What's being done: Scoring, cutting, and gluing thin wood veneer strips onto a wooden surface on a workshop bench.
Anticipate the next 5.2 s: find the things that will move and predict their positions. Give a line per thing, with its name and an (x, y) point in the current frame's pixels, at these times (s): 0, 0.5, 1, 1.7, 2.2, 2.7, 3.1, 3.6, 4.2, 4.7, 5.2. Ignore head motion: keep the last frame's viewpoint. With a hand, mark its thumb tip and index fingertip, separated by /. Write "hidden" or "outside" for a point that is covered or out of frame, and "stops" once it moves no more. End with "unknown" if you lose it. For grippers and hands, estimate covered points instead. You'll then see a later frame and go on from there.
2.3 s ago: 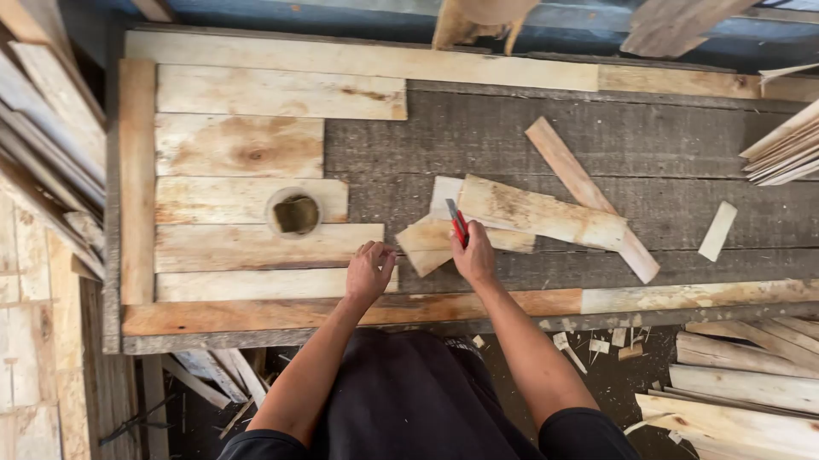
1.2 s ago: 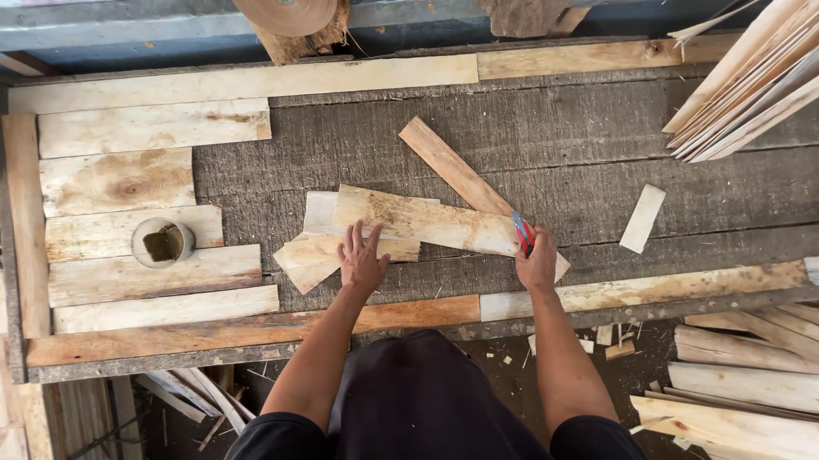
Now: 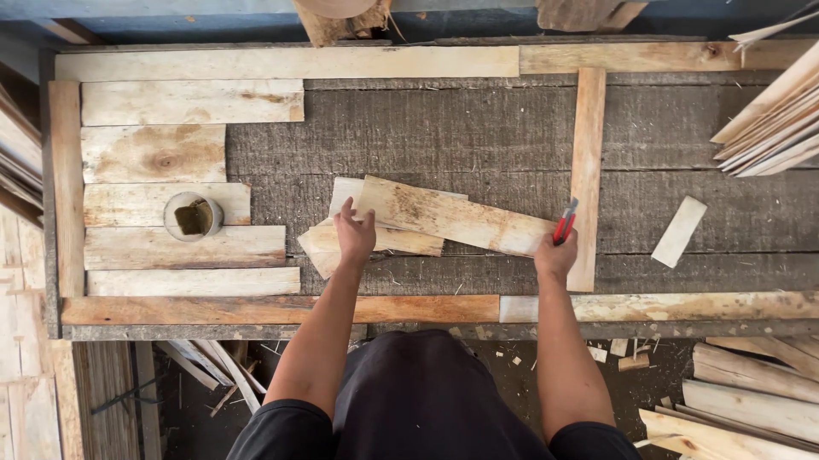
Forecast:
red utility knife: (564, 222) (551, 216) (468, 195) (449, 169) (456, 162) (474, 162) (471, 177) (456, 171) (448, 155) stops
wide brown-stained veneer strip: (456, 218) (426, 176) (406, 159) (408, 137) (408, 138) (418, 149) (404, 142) (408, 135) (409, 119) (404, 115) (401, 112)
left hand: (371, 212)/(348, 198) (341, 197)/(328, 180) (334, 180)/(334, 176) (331, 152)/(336, 152) (335, 153)/(332, 156) (340, 169)/(337, 160) (322, 159)/(329, 159) (335, 153)/(337, 155) (331, 141)/(335, 141) (328, 137)/(331, 140) (326, 135)/(328, 143)
right hand: (549, 233)/(560, 228) (532, 206)/(543, 197) (450, 197)/(453, 186) (436, 161)/(436, 164) (438, 154)/(443, 158) (460, 151)/(466, 157) (458, 168)/(462, 172) (445, 162)/(449, 161) (434, 147)/(440, 142) stops

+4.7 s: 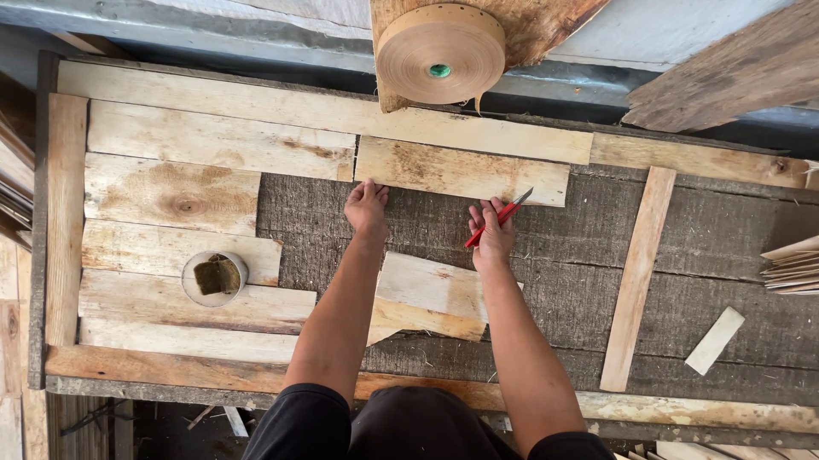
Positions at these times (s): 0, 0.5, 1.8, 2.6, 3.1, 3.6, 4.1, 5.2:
red utility knife: (502, 216) (502, 215) (529, 218) (552, 215) (563, 204) (564, 204) (525, 185) (514, 175)
left hand: (369, 179)/(371, 181) (371, 182)/(371, 189) (406, 197)/(394, 164) (393, 184)/(377, 156) (463, 204)/(473, 175) (468, 196)/(472, 167) (483, 187)/(483, 155) (485, 193)/(487, 158)
right hand: (488, 208)/(493, 199) (489, 208)/(494, 201) (513, 212)/(526, 204) (538, 207)/(559, 204) (550, 194)/(555, 196) (557, 193)/(556, 199) (515, 197)/(543, 172) (497, 189)/(527, 162)

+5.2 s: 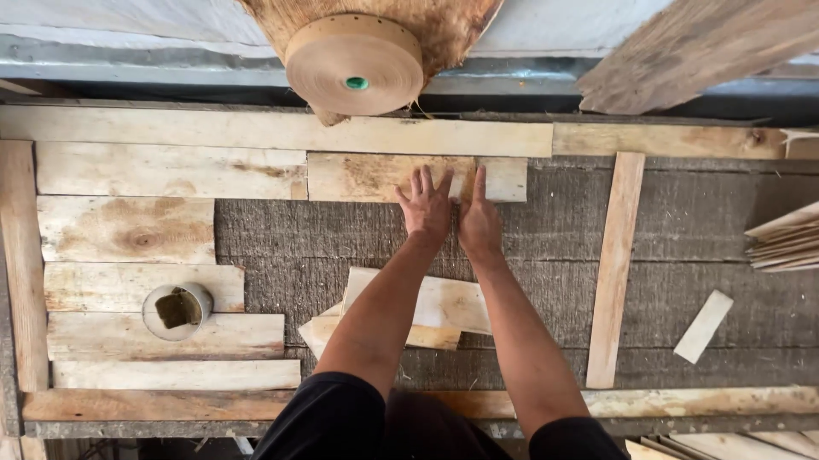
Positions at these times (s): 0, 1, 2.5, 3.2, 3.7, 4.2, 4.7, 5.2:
red utility knife: (476, 183) (541, 184) (444, 229) (439, 228) (439, 233) (438, 244) (444, 276) (442, 234)
wide brown-stained veneer strip: (417, 178) (417, 172) (379, 228) stops
left hand: (449, 203)/(448, 166) (453, 201)/(447, 162) (413, 255)/(424, 223) stops
right hand: (461, 198)/(488, 168) (516, 188)/(529, 189) (442, 246)/(452, 213) (437, 249)/(448, 214) (436, 254)/(447, 218) (434, 268)/(447, 234) (444, 296)/(454, 265) (441, 250)/(452, 220)

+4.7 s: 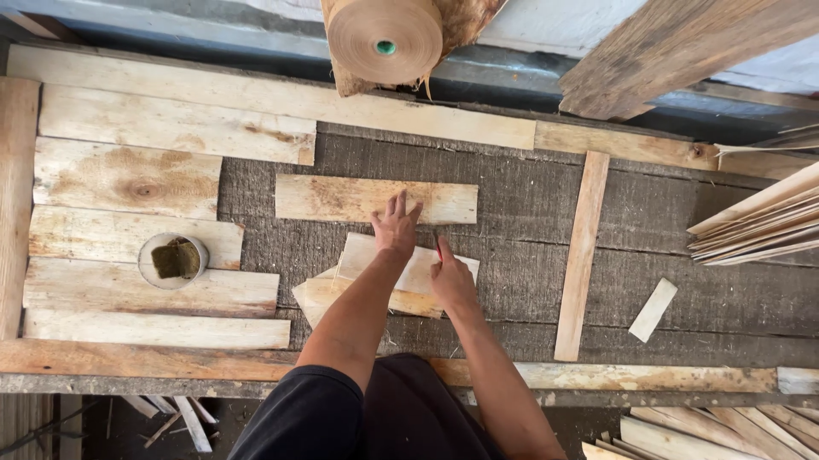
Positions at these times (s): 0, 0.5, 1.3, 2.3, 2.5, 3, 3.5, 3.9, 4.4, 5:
red utility knife: (438, 247) (439, 206) (436, 204) (436, 208) (435, 212) (434, 220) (438, 253) (448, 228) (439, 206) (437, 206)
right hand: (437, 265)/(447, 237) (437, 221)/(448, 194) (436, 215)/(447, 189) (433, 227)/(445, 200) (432, 232)/(446, 203) (433, 243)/(444, 213) (433, 266)/(446, 238) (445, 241)/(455, 214) (439, 216)/(449, 190) (433, 222)/(445, 194)

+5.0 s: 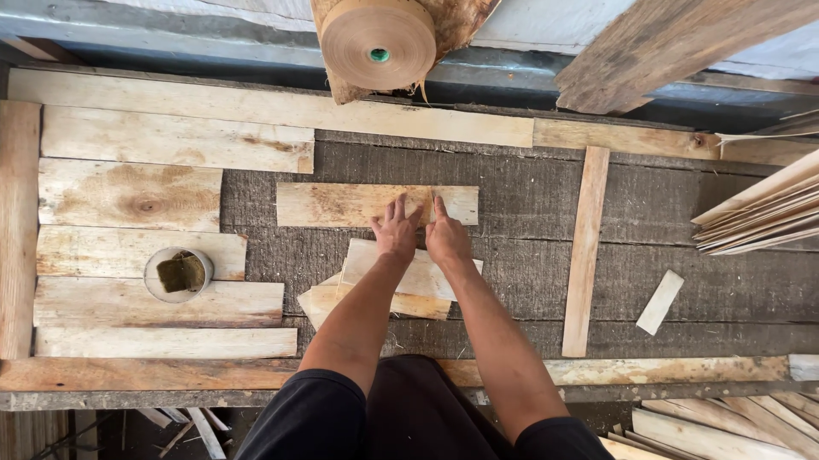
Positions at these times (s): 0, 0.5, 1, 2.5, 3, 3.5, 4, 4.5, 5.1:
red utility knife: (434, 208) (435, 234) (435, 244) (435, 207) (437, 232) (436, 208) (435, 207) (442, 214) (436, 207)
right hand: (431, 225)/(442, 196) (431, 254)/(442, 225) (429, 263)/(444, 234) (431, 222)/(443, 194) (433, 246)/(445, 217) (436, 218)/(445, 190) (429, 221)/(443, 193) (442, 230)/(450, 202) (438, 220)/(445, 193)

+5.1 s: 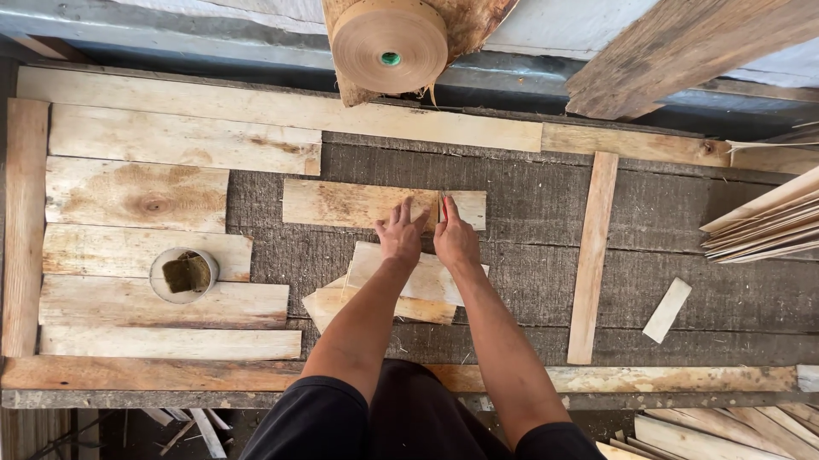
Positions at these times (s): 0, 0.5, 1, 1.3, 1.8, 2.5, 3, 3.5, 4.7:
red utility knife: (443, 210) (441, 210) (444, 253) (451, 267) stops
wide brown-stained veneer strip: (381, 204) (381, 204) (381, 204) (370, 200) (367, 220) (397, 269) (375, 246) (393, 179) (371, 147)
small square veneer offcut: hidden (465, 215) (465, 215) (465, 215) (460, 208) (456, 199) (424, 261) stops
left hand: (413, 235)/(427, 208) (413, 236)/(427, 208) (414, 233)/(419, 211) (405, 238)/(396, 188) (390, 209)/(380, 195) (371, 206)/(372, 204) (347, 206)/(347, 204) (356, 200)/(339, 196) (330, 206)/(317, 177)
right hand: (444, 222)/(452, 195) (436, 226)/(449, 197) (448, 263)/(457, 268) (470, 230)/(496, 218) (464, 231)/(492, 214) (462, 232)/(465, 220) (463, 254)/(460, 244) (469, 207)/(470, 204) (459, 186)/(477, 176)

